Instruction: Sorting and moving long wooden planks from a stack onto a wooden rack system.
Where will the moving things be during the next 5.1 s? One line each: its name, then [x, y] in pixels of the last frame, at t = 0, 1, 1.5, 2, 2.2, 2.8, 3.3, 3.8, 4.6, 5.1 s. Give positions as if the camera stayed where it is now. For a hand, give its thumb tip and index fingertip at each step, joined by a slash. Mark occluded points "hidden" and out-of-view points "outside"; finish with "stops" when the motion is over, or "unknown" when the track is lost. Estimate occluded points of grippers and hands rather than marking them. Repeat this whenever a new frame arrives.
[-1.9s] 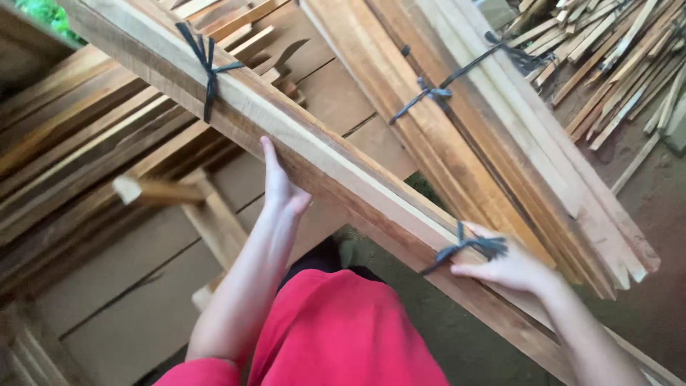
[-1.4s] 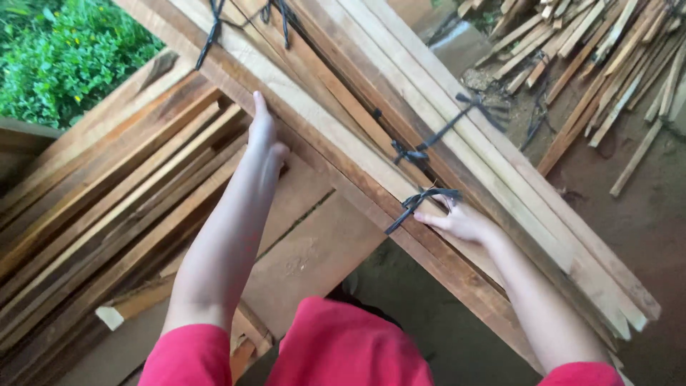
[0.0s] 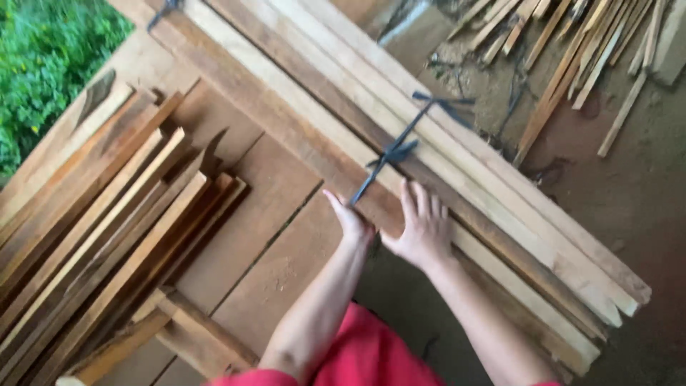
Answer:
tied bundle of wooden planks: [273, 107] [281, 115] [304, 128] [322, 105] stops
wooden plank with pointed ends: [21, 184] [21, 184] [21, 184] [21, 184] [21, 184] [21, 184] [21, 184] [21, 184] [146, 242] [155, 253]
pale yellow wooden plank: [32, 191] [32, 191] [32, 191] [32, 191] [32, 191] [32, 191] [32, 191] [32, 191] [146, 261] [139, 291]
left hand: [324, 189]/[344, 177] [322, 147]/[310, 160] [195, 255]/[185, 245] outside outside outside outside [50, 370]/[41, 361] [83, 354]/[80, 338] [77, 384]/[58, 371]
right hand: [384, 233]/[403, 182] [383, 227]/[400, 172] [400, 233]/[417, 171] [254, 325]/[234, 294] [192, 381]/[178, 356] [202, 328]/[201, 310] [126, 349]/[132, 325] [107, 288]/[89, 262] [115, 289]/[108, 255] [117, 314]/[85, 289]

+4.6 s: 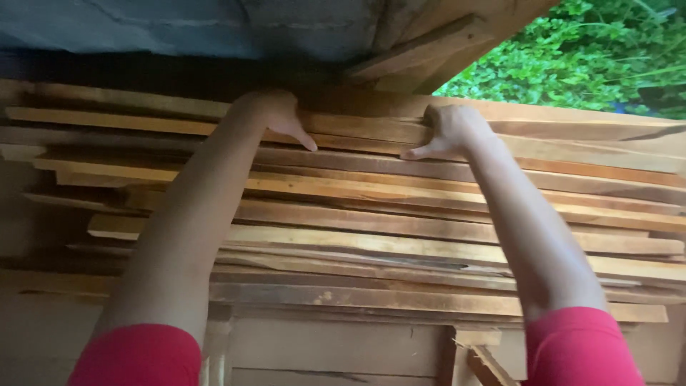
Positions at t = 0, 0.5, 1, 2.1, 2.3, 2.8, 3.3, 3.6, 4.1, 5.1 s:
wooden plank with pointed ends: [354, 109] [364, 151] [340, 291] outside outside [330, 353] [321, 382] outside outside outside
pale yellow wooden plank: [354, 129] [359, 165] [344, 261] [304, 308] stops
left hand: [320, 156]/[294, 116] [311, 186]/[293, 137] [298, 300]/[272, 243] outside outside/[274, 369] [290, 358]/[290, 332] [287, 378]/[284, 355] outside outside outside
right hand: [408, 158]/[428, 125] [424, 198]/[451, 150] [393, 308]/[421, 268] outside outside [378, 379]/[380, 353] outside outside outside outside

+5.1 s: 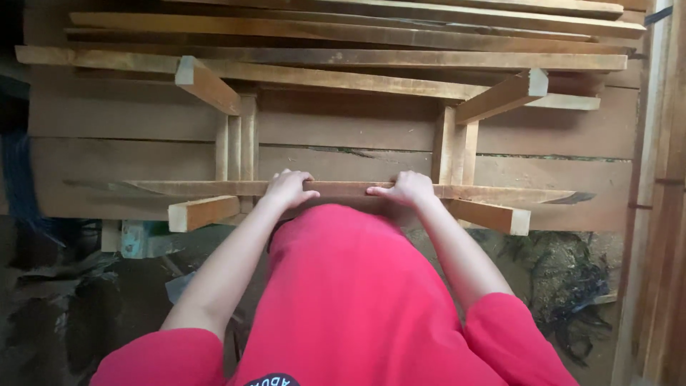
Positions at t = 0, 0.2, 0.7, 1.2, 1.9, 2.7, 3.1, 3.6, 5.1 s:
pale yellow wooden plank: [316, 78] [316, 78] [323, 84] [363, 24] [353, 109] [337, 129] [339, 162] [341, 183] [343, 178]
left hand: [314, 195]/[311, 184] [316, 192]/[313, 184] [309, 109]/[305, 73] [304, 31]/[298, 3] [319, 121]/[319, 99] [341, 168]/[323, 124] [329, 191]/[317, 154] [328, 193]/[319, 176] [334, 196]/[320, 174]
right hand: [370, 192]/[393, 192] [369, 188]/[393, 192] [400, 112]/[413, 78] [435, 34]/[445, 12] [405, 125]/[407, 100] [368, 147]/[379, 127] [369, 177]/[377, 158] [371, 195]/[381, 178] [349, 181]/[370, 183]

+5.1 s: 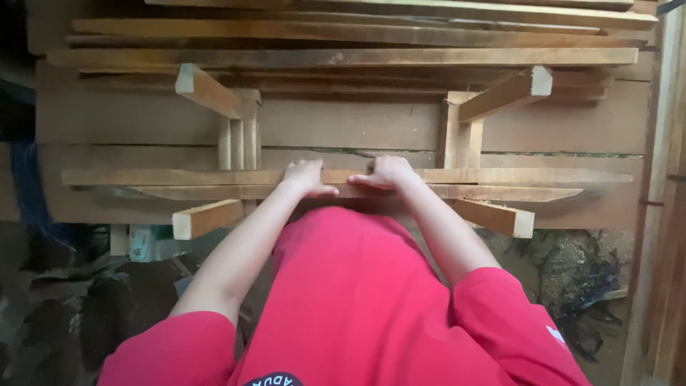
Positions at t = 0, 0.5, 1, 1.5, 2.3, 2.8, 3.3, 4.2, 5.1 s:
wooden plank with dark stain: [345, 58] [345, 58] [345, 58] [342, 72] [359, 111] [356, 126] [348, 131] [349, 164] [349, 151]
left hand: [335, 194]/[321, 172] [333, 194]/[321, 172] [331, 166]/[321, 162] [292, 93]/[289, 60] [283, 131]/[285, 109] [305, 132]/[306, 122] [333, 163]/[317, 113] [337, 186]/[326, 151] [343, 188]/[333, 141]
right hand: [349, 178]/[371, 180] [351, 180]/[377, 180] [366, 149]/[376, 148] [392, 92]/[397, 60] [429, 129]/[435, 107] [400, 132]/[406, 123] [368, 137]/[376, 120] [355, 168]/[360, 158] [357, 150]/[368, 147]

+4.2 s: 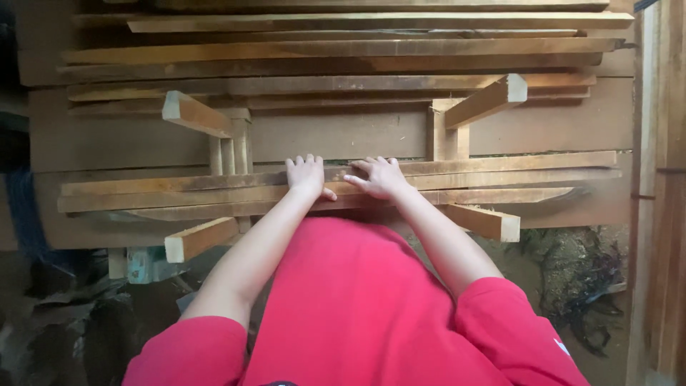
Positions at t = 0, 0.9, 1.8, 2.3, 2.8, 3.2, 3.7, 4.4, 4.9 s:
orange-brown wooden plank: [341, 48] [341, 48] [341, 48] [341, 48] [341, 48] [341, 48] [341, 48] [341, 48] [338, 35]
left hand: [330, 197]/[317, 161] [336, 198]/[325, 152] [319, 210]/[325, 163] [317, 211]/[323, 164] [323, 210]/[325, 161] [336, 211]/[326, 161] [339, 205]/[326, 160] [336, 206]/[324, 161] [301, 95]/[292, 73]
right hand: [347, 178]/[352, 167] [348, 160]/[359, 156] [341, 178]/[368, 175] [352, 165]/[359, 151] [338, 171]/[369, 169] [340, 171]/[366, 170] [339, 170]/[366, 169] [338, 170]/[367, 169] [379, 92]/[388, 69]

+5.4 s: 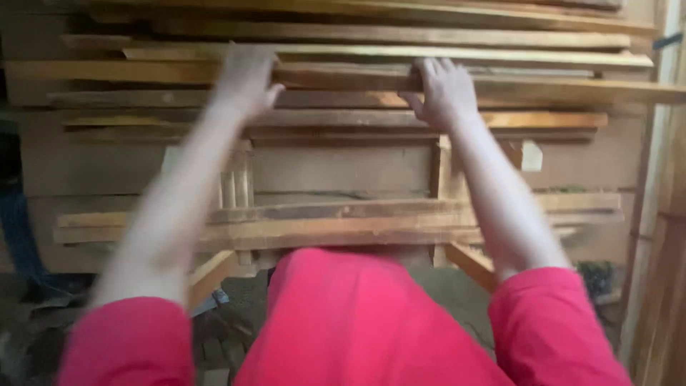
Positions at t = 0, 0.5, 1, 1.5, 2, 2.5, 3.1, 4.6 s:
orange-brown wooden plank: [348, 78] [348, 174] [336, 171] [339, 183] [342, 188] [341, 206] [338, 239] [340, 244]
left hand: [280, 87]/[272, 64] [289, 185]/[292, 162] [311, 177]/[310, 166] [331, 215]/[311, 170] [318, 221]/[309, 175] [318, 226]/[310, 190] [313, 242]/[311, 224] [315, 248]/[318, 230]
right hand: [404, 91]/[420, 67] [417, 183]/[422, 157] [388, 180]/[387, 164] [369, 185]/[381, 178] [374, 193]/[387, 181] [375, 213]/[382, 196] [375, 242]/[379, 225] [374, 251]/[374, 233]

